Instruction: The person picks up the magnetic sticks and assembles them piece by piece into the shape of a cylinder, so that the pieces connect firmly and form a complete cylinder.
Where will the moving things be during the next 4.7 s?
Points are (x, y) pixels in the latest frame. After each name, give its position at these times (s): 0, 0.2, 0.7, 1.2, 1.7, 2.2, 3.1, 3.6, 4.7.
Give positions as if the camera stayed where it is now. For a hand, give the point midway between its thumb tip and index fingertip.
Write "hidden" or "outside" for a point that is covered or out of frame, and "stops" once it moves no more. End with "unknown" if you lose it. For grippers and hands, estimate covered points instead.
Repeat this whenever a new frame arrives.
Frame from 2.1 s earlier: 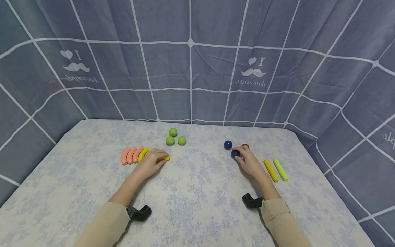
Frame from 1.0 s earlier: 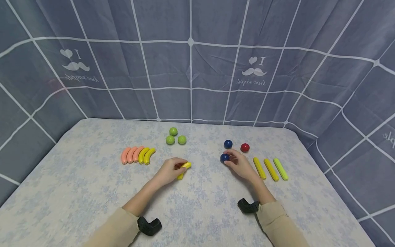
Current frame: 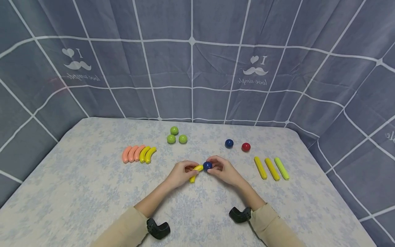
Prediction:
curved yellow magnetic stick: (196, 172) (195, 178) (198, 184) (205, 175) (207, 170) stops
curved yellow magnetic stick: (149, 154) (149, 154) (149, 154) (149, 154) (149, 154) (149, 154) (150, 153) (161, 159) (186, 159)
dark blue magnetic ball: (207, 166) (206, 166) (200, 168) (194, 165) (193, 166) (195, 169) stops
left hand: (197, 169) (197, 167) (198, 167) (194, 164) (193, 166) (196, 170) (153, 149) (162, 156) (185, 154)
right hand: (205, 166) (205, 166) (202, 167) (200, 177) (203, 169) stops

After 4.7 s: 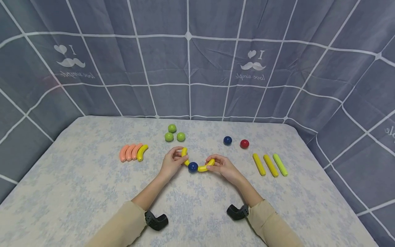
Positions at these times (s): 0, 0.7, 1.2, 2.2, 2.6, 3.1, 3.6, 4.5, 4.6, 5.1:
red magnetic ball: (244, 144) (244, 144) (244, 144) (245, 143) (243, 144) (215, 157) (214, 160) stops
left hand: (184, 152) (188, 157) (199, 171) (200, 172) (200, 172) (200, 172) (199, 168) (189, 156) stops
right hand: (204, 164) (204, 166) (204, 166) (241, 139) (240, 142) (214, 155) (213, 158) (221, 144) (225, 139) (220, 139)

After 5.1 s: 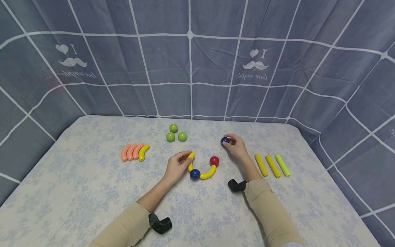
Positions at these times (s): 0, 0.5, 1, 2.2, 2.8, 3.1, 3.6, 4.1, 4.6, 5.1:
curved yellow magnetic stick: (209, 174) (209, 175) (209, 174) (210, 175) (214, 168) (211, 163) (206, 160) (203, 157) stops
curved yellow magnetic stick: (190, 161) (190, 161) (190, 162) (190, 166) (194, 177) (195, 178) (194, 178) (200, 177) stops
dark blue magnetic ball: (195, 174) (195, 174) (195, 175) (198, 177) (207, 178) (208, 177) (208, 174) (211, 167) stops
dark blue magnetic ball: (225, 141) (199, 150) (197, 152) (195, 154) (189, 161) (186, 163) (182, 166) (185, 171) stops
red magnetic ball: (214, 161) (214, 161) (213, 162) (214, 160) (208, 156) (203, 155) (196, 153) (191, 153) stops
left hand: (190, 156) (190, 157) (189, 157) (191, 157) (190, 162) (189, 165) (188, 169) (189, 174) (167, 154) (145, 147)
right hand: (222, 139) (198, 149) (196, 150) (210, 160) (210, 161) (209, 164) (205, 170) (208, 166) stops

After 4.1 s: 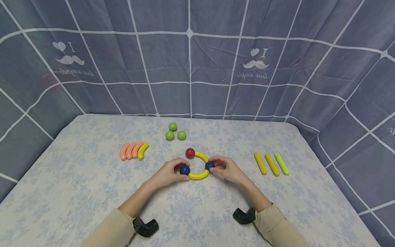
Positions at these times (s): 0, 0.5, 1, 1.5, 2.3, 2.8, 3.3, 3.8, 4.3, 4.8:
curved yellow magnetic stick: (142, 150) (142, 150) (142, 150) (154, 152) (176, 158) (179, 160) (182, 163) stops
dark blue magnetic ball: (185, 170) (186, 172) (185, 172) (185, 172) (185, 172) (186, 172) (187, 177) stops
left hand: (188, 173) (166, 153) (144, 146) (153, 152) (174, 155) (179, 158) (182, 161) (182, 161) (183, 163) (185, 161)
right hand: (208, 165) (207, 165) (208, 165) (208, 165) (208, 165) (208, 165) (207, 165) (208, 165) (209, 165) (231, 153)

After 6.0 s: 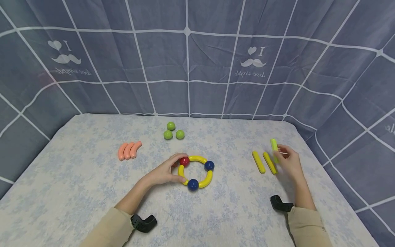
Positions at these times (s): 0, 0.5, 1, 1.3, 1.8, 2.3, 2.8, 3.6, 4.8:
curved yellow magnetic stick: (198, 158) (199, 159) (198, 158) (198, 158) (193, 161) (193, 162) (192, 161) stops
curved yellow magnetic stick: (208, 180) (209, 179) (209, 179) (209, 179) (200, 186) (203, 186) (203, 185) stops
curved yellow magnetic stick: (181, 174) (183, 175) (183, 176) (184, 178) (214, 169) (213, 165) (213, 163) (212, 163) (209, 159)
dark blue magnetic ball: (209, 166) (210, 164) (210, 164) (209, 164) (205, 158) (202, 158) (201, 157) stops
dark blue magnetic ball: (193, 185) (196, 185) (196, 185) (197, 185) (214, 180) (215, 178) (216, 176) (216, 176) (213, 173)
red magnetic ball: (185, 161) (185, 162) (184, 163) (184, 162) (188, 174) stops
straight lime green magnetic stick: (276, 151) (228, 150) (212, 153) (212, 154) (207, 147) (204, 148) (203, 146) stops
straight yellow magnetic stick: (270, 163) (270, 163) (270, 163) (270, 163) (270, 163) (270, 163) (270, 163) (270, 154) (218, 163)
left hand: (186, 168) (187, 170) (187, 170) (186, 166) (187, 173) (188, 177) (189, 177) (189, 177) (188, 164)
right hand: (274, 148) (227, 149) (210, 154) (207, 162) (205, 157) (214, 150) (267, 149) (266, 151) (212, 172)

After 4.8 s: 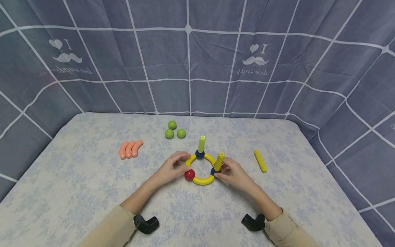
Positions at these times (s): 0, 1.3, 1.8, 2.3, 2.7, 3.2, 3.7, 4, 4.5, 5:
curved yellow magnetic stick: (191, 160) (189, 179) stops
curved yellow magnetic stick: (204, 181) (215, 179) (215, 179) (215, 179) (216, 178) (212, 184) stops
curved yellow magnetic stick: (210, 158) (202, 159) stops
dark blue magnetic ball: (200, 154) (190, 164) stops
dark blue magnetic ball: (215, 172) (213, 164) stops
red magnetic ball: (189, 175) (203, 186) stops
straight lime green magnetic stick: (202, 144) (191, 154) stops
straight yellow magnetic stick: (219, 162) (218, 153) stops
straight yellow magnetic stick: (260, 161) (260, 161) (260, 161) (259, 160) (249, 150) (210, 172) (204, 175) stops
left hand: (189, 163) (189, 163) (189, 163) (189, 162) (189, 162) (189, 161) (188, 162) (188, 161) (178, 148) (169, 132)
right hand: (213, 171) (211, 161) (251, 150) (257, 159) (246, 151) (207, 175) (199, 181) (197, 183) stops

